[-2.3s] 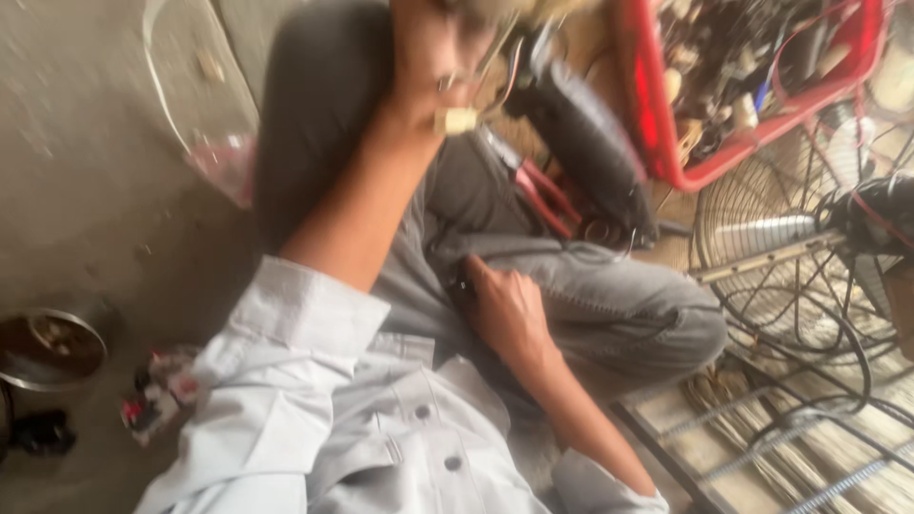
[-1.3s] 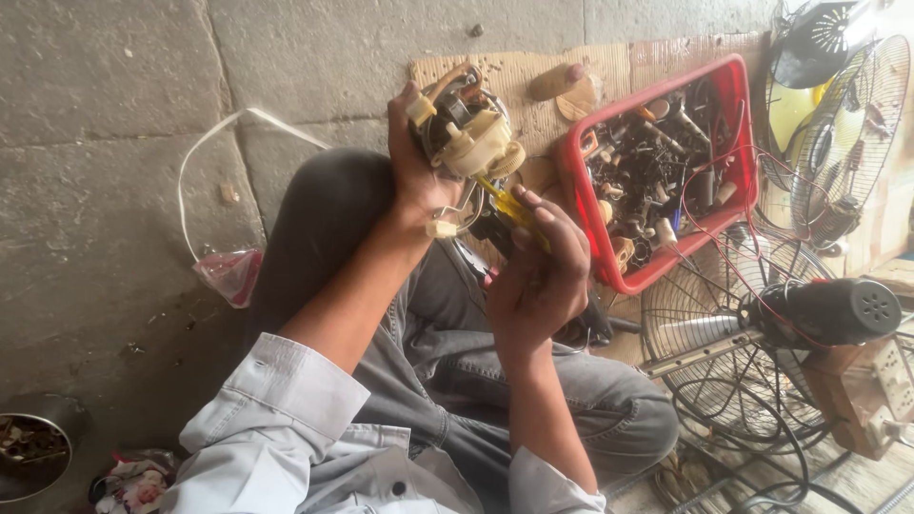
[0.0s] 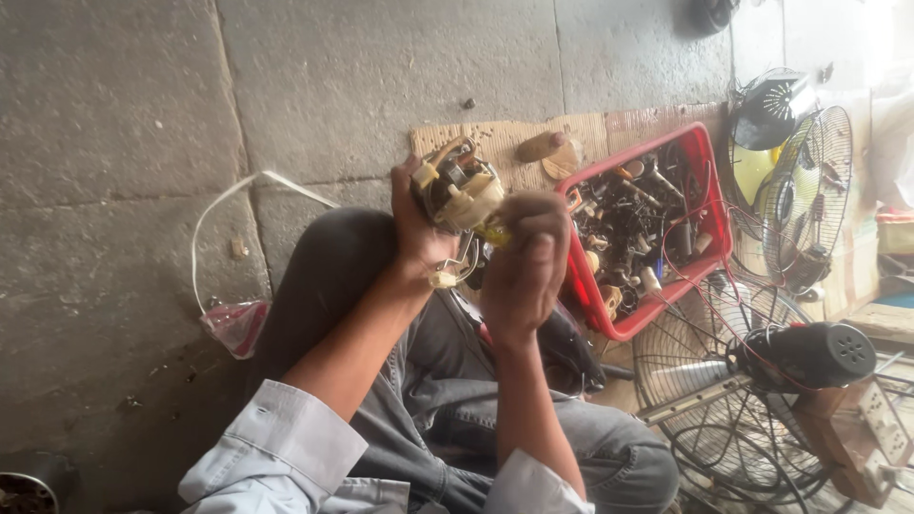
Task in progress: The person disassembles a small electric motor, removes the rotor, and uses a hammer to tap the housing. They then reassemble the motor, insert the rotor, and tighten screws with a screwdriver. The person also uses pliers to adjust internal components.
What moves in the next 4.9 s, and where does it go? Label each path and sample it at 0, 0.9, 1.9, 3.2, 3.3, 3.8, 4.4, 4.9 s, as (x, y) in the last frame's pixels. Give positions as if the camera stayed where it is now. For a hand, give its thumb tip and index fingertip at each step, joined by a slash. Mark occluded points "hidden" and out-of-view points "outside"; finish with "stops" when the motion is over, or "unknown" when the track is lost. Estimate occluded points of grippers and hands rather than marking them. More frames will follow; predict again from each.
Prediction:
fan motor with cream gearbox and black neck: (457, 188) (456, 191) (447, 197) (451, 197) (453, 197) (451, 197) (440, 196) (448, 195)
yellow-handled screwdriver: (493, 233) (482, 251) (538, 233) hidden hidden hidden hidden hidden
right hand: (554, 239)/(521, 243) (482, 271)/(496, 251) (541, 243)/(567, 226) (568, 199)/(538, 216) (580, 207)/(542, 212) (567, 220)/(532, 213) (557, 220)/(529, 241) (562, 201)/(538, 230)

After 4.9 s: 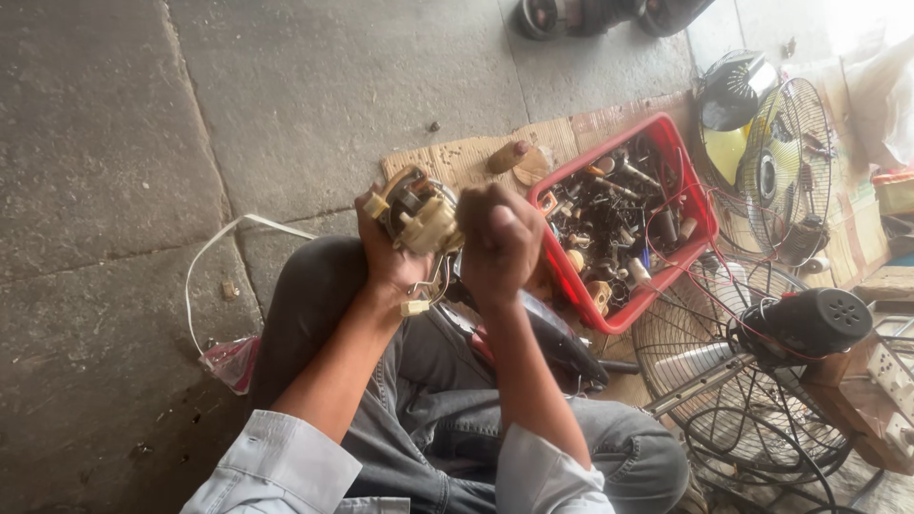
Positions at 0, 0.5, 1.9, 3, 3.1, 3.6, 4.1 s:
fan motor with cream gearbox and black neck: (420, 214) (417, 215) (410, 228) (418, 232) stops
yellow-handled screwdriver: hidden (478, 218) (472, 222) (485, 251) (484, 253) (437, 228) hidden
right hand: (512, 203)/(498, 233) (479, 219)/(488, 189) (539, 189)/(517, 196) (469, 246)/(506, 251) (468, 246)/(503, 251) (511, 243)/(483, 234) (512, 238)/(492, 254)

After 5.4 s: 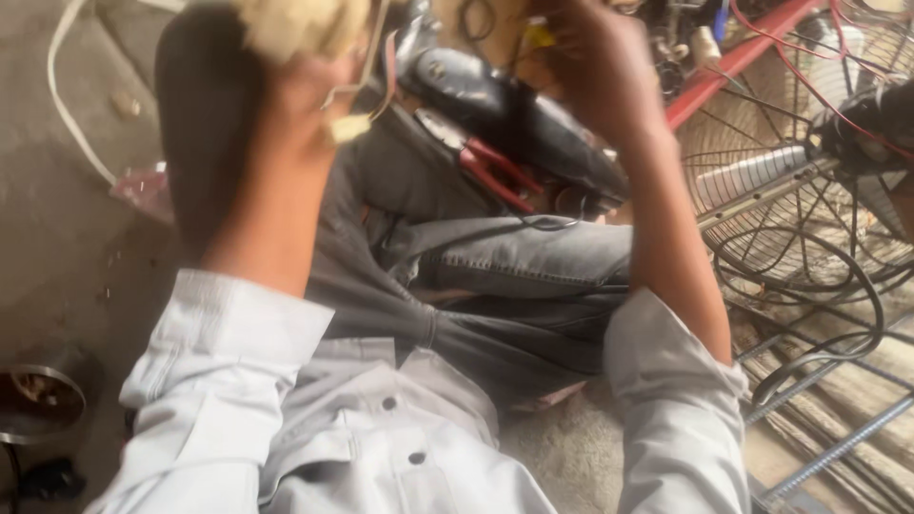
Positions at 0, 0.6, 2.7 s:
fan motor with cream gearbox and black neck: (303, 20) outside outside
right hand: (543, 57)/(539, 19) (484, 56)/(490, 51) unknown

